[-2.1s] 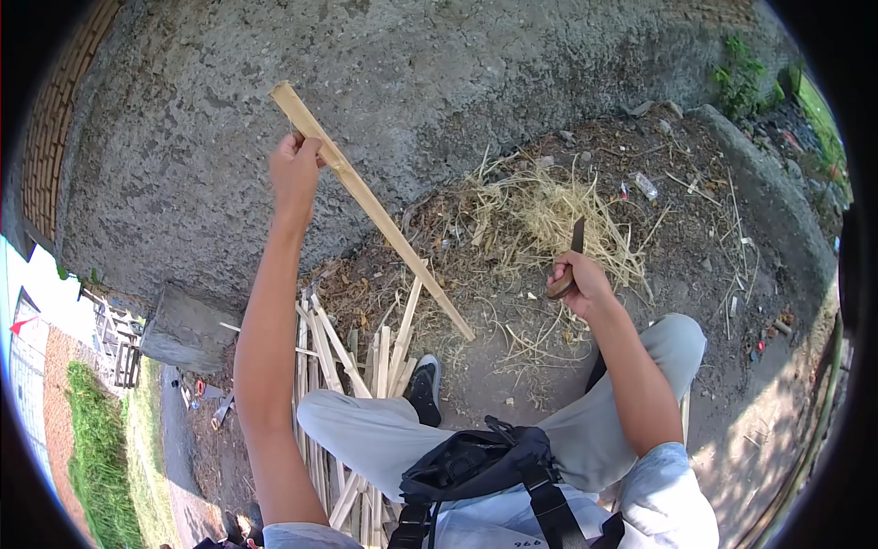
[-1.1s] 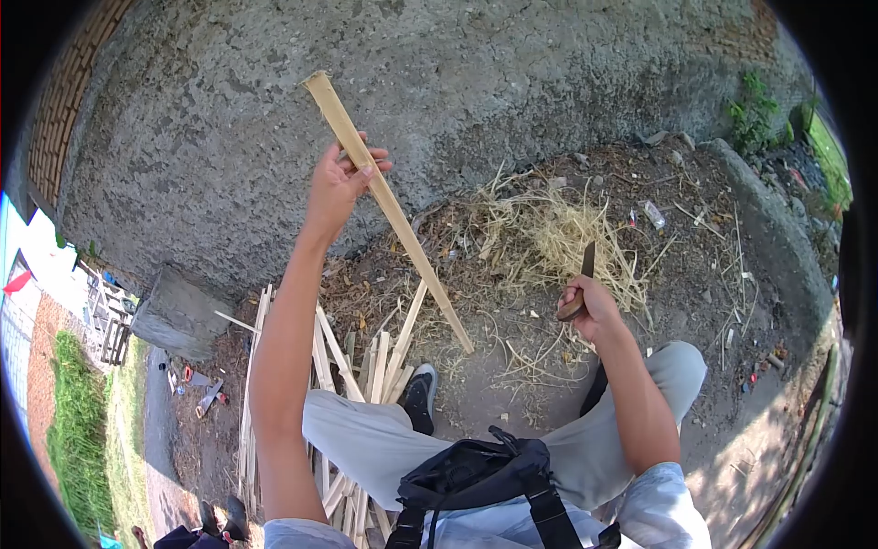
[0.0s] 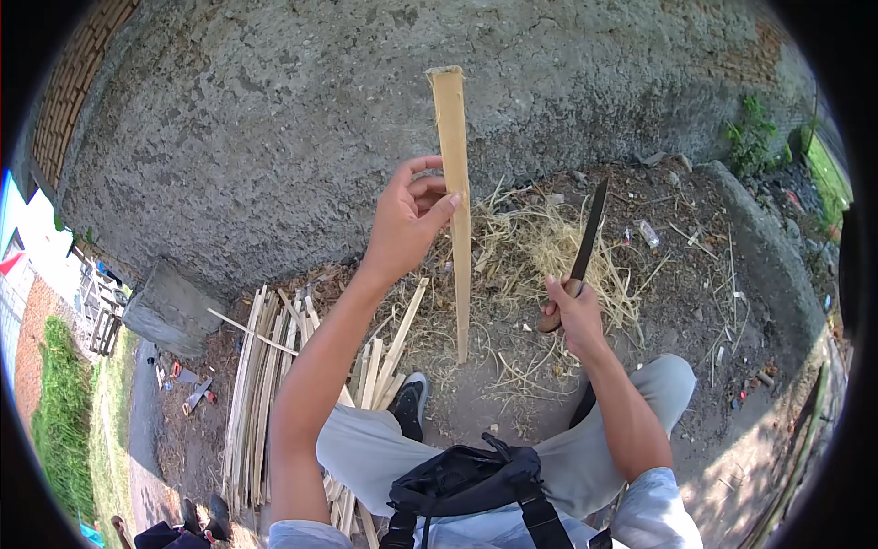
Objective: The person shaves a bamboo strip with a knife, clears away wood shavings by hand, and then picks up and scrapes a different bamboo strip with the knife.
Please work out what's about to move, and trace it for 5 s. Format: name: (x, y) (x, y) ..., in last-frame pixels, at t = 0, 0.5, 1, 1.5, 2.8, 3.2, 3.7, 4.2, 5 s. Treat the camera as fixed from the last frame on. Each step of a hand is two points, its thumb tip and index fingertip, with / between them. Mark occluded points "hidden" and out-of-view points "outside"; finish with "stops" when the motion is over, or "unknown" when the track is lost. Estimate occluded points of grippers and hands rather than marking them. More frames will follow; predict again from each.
long flat bamboo strip: (461, 226) (591, 247) (597, 265) (589, 265) (560, 305) (562, 323) (560, 321) (560, 324) (558, 315)
dark-bladed knife with wooden handle: (583, 257) (640, 229) (661, 254) (676, 274) (708, 297) (710, 301) (715, 304) stops
left hand: (457, 198)/(443, 167) (553, 226)/(550, 223) (503, 352)/(489, 368) (490, 350)/(480, 344) (427, 312)/(427, 311) (429, 334)/(435, 330) (423, 334)/(424, 325) (424, 332)/(423, 327) (397, 307)/(398, 305)
right hand: (549, 278)/(562, 286) (584, 250)/(605, 257) (619, 241)/(634, 261) (676, 243)/(667, 250) (728, 273)/(721, 283) (730, 275)/(723, 286) (734, 279)/(726, 290) (732, 278)/(726, 291) (736, 284)/(728, 300)

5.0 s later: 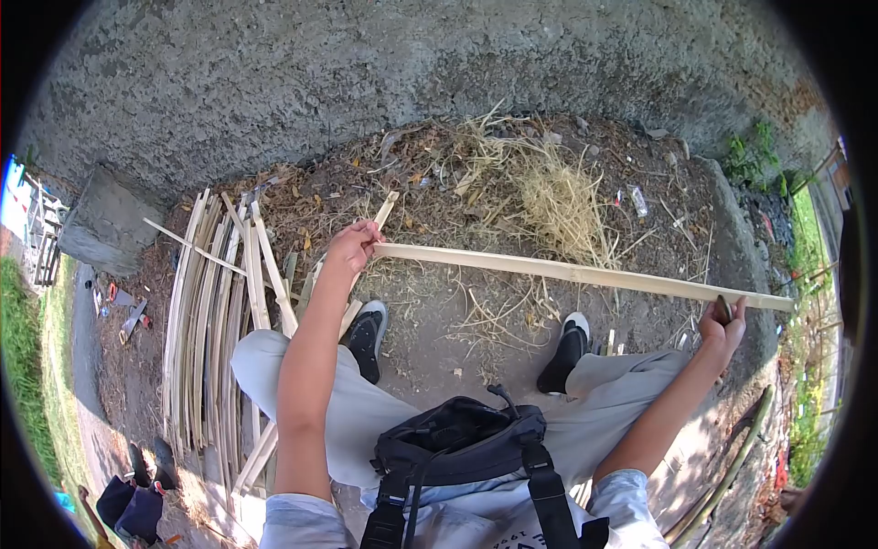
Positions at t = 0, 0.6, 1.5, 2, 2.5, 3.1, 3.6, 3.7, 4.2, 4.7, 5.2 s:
long flat bamboo strip: (579, 273) (615, 288) (610, 203) (569, 220) (492, 219) (334, 266) (333, 269) (341, 262) (349, 230) (345, 138) (383, 239)
dark-bladed knife with wooden handle: (722, 309) (730, 319) (713, 305) (691, 282) (617, 254) (604, 268) (610, 253) (605, 244) (499, 278) (414, 202) (401, 245)
left hand: (372, 226)/(373, 223) (368, 244)/(370, 236) (484, 178)/(466, 166) (416, 175)/(447, 184) (275, 187)/(305, 199) (175, 232)/(209, 269) (156, 168)/(177, 240) (214, 154)/(226, 223) (299, 132)/(282, 189) (401, 119)/(390, 166) (358, 139)/(352, 189)
right hand: (745, 295)/(736, 308) (758, 309)/(748, 313) (738, 314)/(732, 307) (720, 278)/(711, 275) (641, 237)/(635, 240) (611, 246)/(610, 247) (604, 239)/(603, 249) (594, 240)/(592, 253) (511, 305)/(522, 309) (453, 251)/(439, 279) (432, 296)/(428, 327)

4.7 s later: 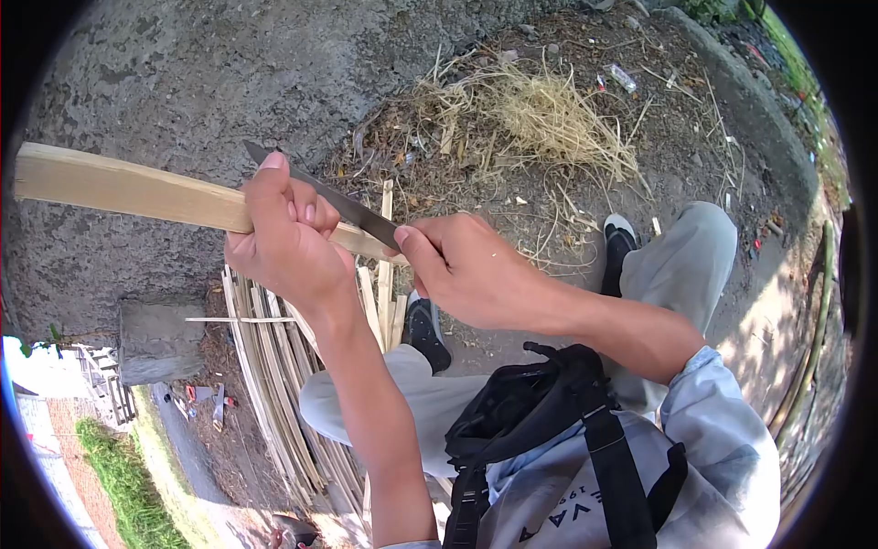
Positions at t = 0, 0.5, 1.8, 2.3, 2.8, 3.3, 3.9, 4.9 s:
long flat bamboo strip: (233, 210) (323, 268) (354, 326) (356, 323) (377, 340) (378, 334) (344, 324) (364, 328)
dark-bladed knife with wooden handle: (350, 210) (384, 242) (478, 287) (478, 281) (436, 293) (440, 295) (460, 292) (466, 279)
left hand: (271, 159)/(287, 205) (249, 200)/(268, 244) (234, 319)/(261, 367) (219, 342)/(242, 376) (262, 382)/(279, 412) (255, 370)/(275, 403) (209, 336)/(230, 374) (235, 349)/(259, 392)
right hand: (409, 237)/(415, 266) (434, 277)/(448, 305) (491, 306)/(504, 319) (496, 299)/(509, 318) (469, 308)/(476, 328) (473, 313)/(475, 328) (476, 303)/(486, 313) (481, 295)/(487, 311)

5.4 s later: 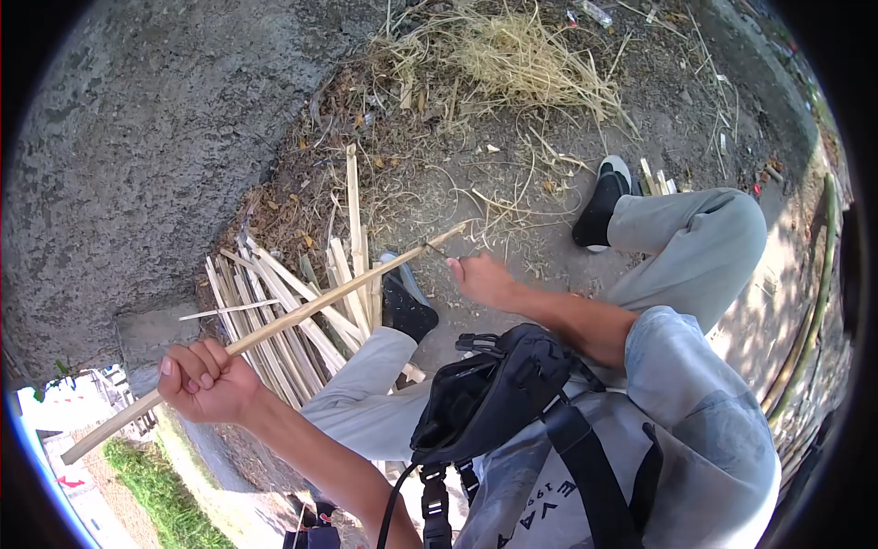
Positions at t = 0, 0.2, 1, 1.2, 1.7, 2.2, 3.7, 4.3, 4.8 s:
long flat bamboo strip: (285, 323) (287, 316) (252, 344) (269, 341) (290, 325) (293, 327) (298, 329) (296, 326) (280, 324)
dark-bladed knife with wooden handle: (438, 251) (476, 246) (424, 270) (422, 268) (403, 269) (383, 288) (413, 272) (445, 251) (443, 257)
right hand: (452, 262)/(465, 275) (475, 266)/(486, 278) (447, 286)/(460, 291) (446, 285)/(459, 288) (430, 286)/(445, 291) (416, 303)/(434, 307) (434, 285)/(452, 298) (454, 266)/(470, 278) (459, 277)/(472, 289)

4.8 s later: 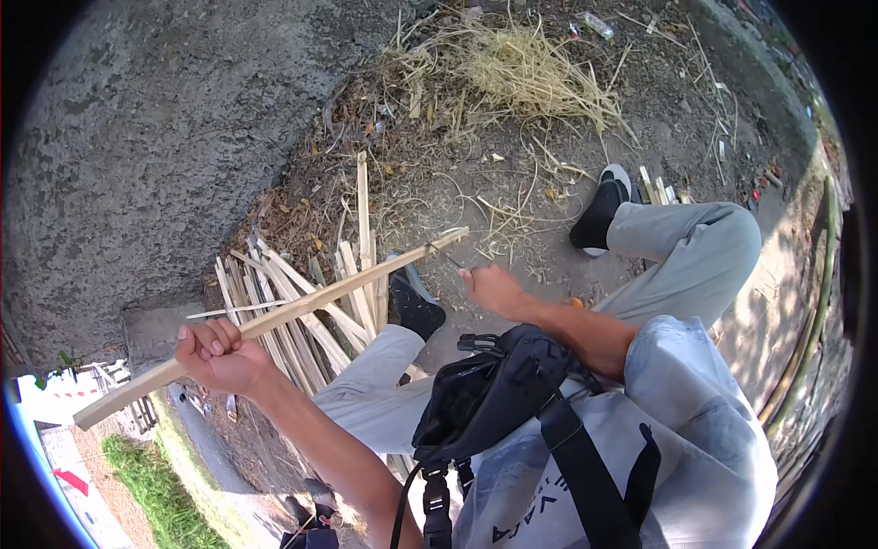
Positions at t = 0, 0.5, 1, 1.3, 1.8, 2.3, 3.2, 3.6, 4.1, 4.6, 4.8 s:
long flat bamboo strip: (295, 307) (285, 300) (302, 286) (303, 281) (292, 293) (293, 288) (289, 299) (302, 305) (300, 301) (301, 293) (302, 291)
dark-bladed knife with wooden handle: (449, 258) (453, 258) (466, 256) (469, 252) (476, 246) (476, 248) (488, 250) (413, 262) (399, 263) (460, 248) (444, 252)
left hand: (179, 329)/(205, 358) (173, 316)/(198, 347) (171, 308)/(193, 341) (170, 302)/(192, 339) (168, 308)/(187, 335) (168, 304)/(186, 330) (171, 317)/(189, 338) (180, 337)/(194, 352) (176, 330)/(194, 349) (174, 318)/(191, 339) (173, 314)/(193, 336)
right hand: (463, 276)/(476, 289) (471, 276)/(486, 282) (484, 279)/(498, 287) (490, 272)/(502, 278) (492, 267)/(504, 274) (501, 270)/(507, 272) (502, 269)/(513, 275) (449, 274)/(462, 281) (437, 279)/(452, 288) (474, 261)/(484, 276) (469, 263)/(483, 275)

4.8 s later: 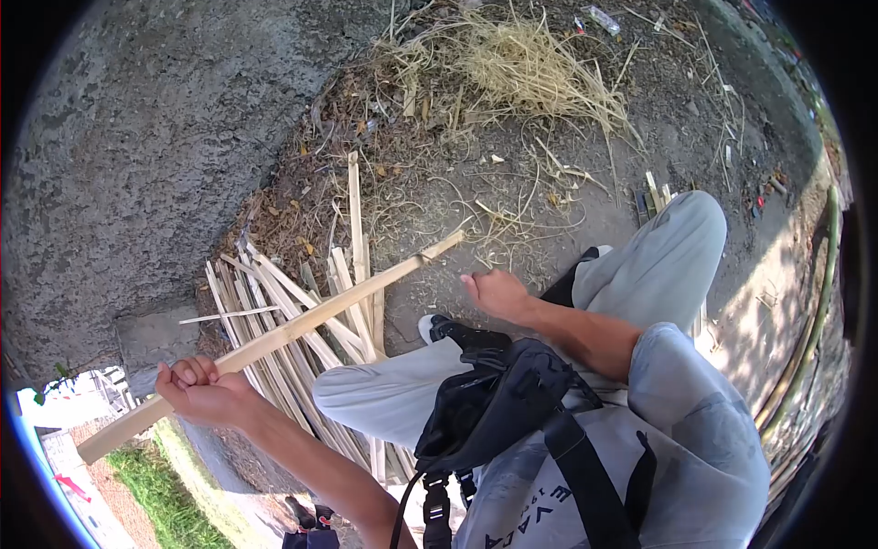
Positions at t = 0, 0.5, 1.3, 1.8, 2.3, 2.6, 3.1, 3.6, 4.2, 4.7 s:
long flat bamboo strip: (291, 329) (284, 335) (281, 339) (288, 336) (285, 340) (286, 342) (289, 348) (296, 350) (293, 345) (318, 340)
dark-bladed knife with wooden handle: (442, 266) (479, 258) (477, 255) (465, 258) (471, 253) (468, 253) (462, 260) (474, 257) (489, 254) (477, 250)
left hand: (158, 364)/(181, 386) (159, 367)/(181, 389) (161, 371)/(175, 378) (162, 371)/(182, 384) (159, 373)/(178, 384) (163, 376)/(183, 392) (175, 399)/(199, 419) (193, 424)/(209, 432) (171, 386)/(203, 417) (216, 431)/(228, 442)
right hand: (468, 280)/(482, 289) (495, 275)/(504, 291) (497, 271)/(507, 285) (484, 273)/(495, 286) (493, 269)/(504, 283) (490, 268)/(503, 283) (483, 274)/(498, 289) (494, 274)/(505, 289) (500, 272)/(509, 283) (482, 261)/(492, 279)

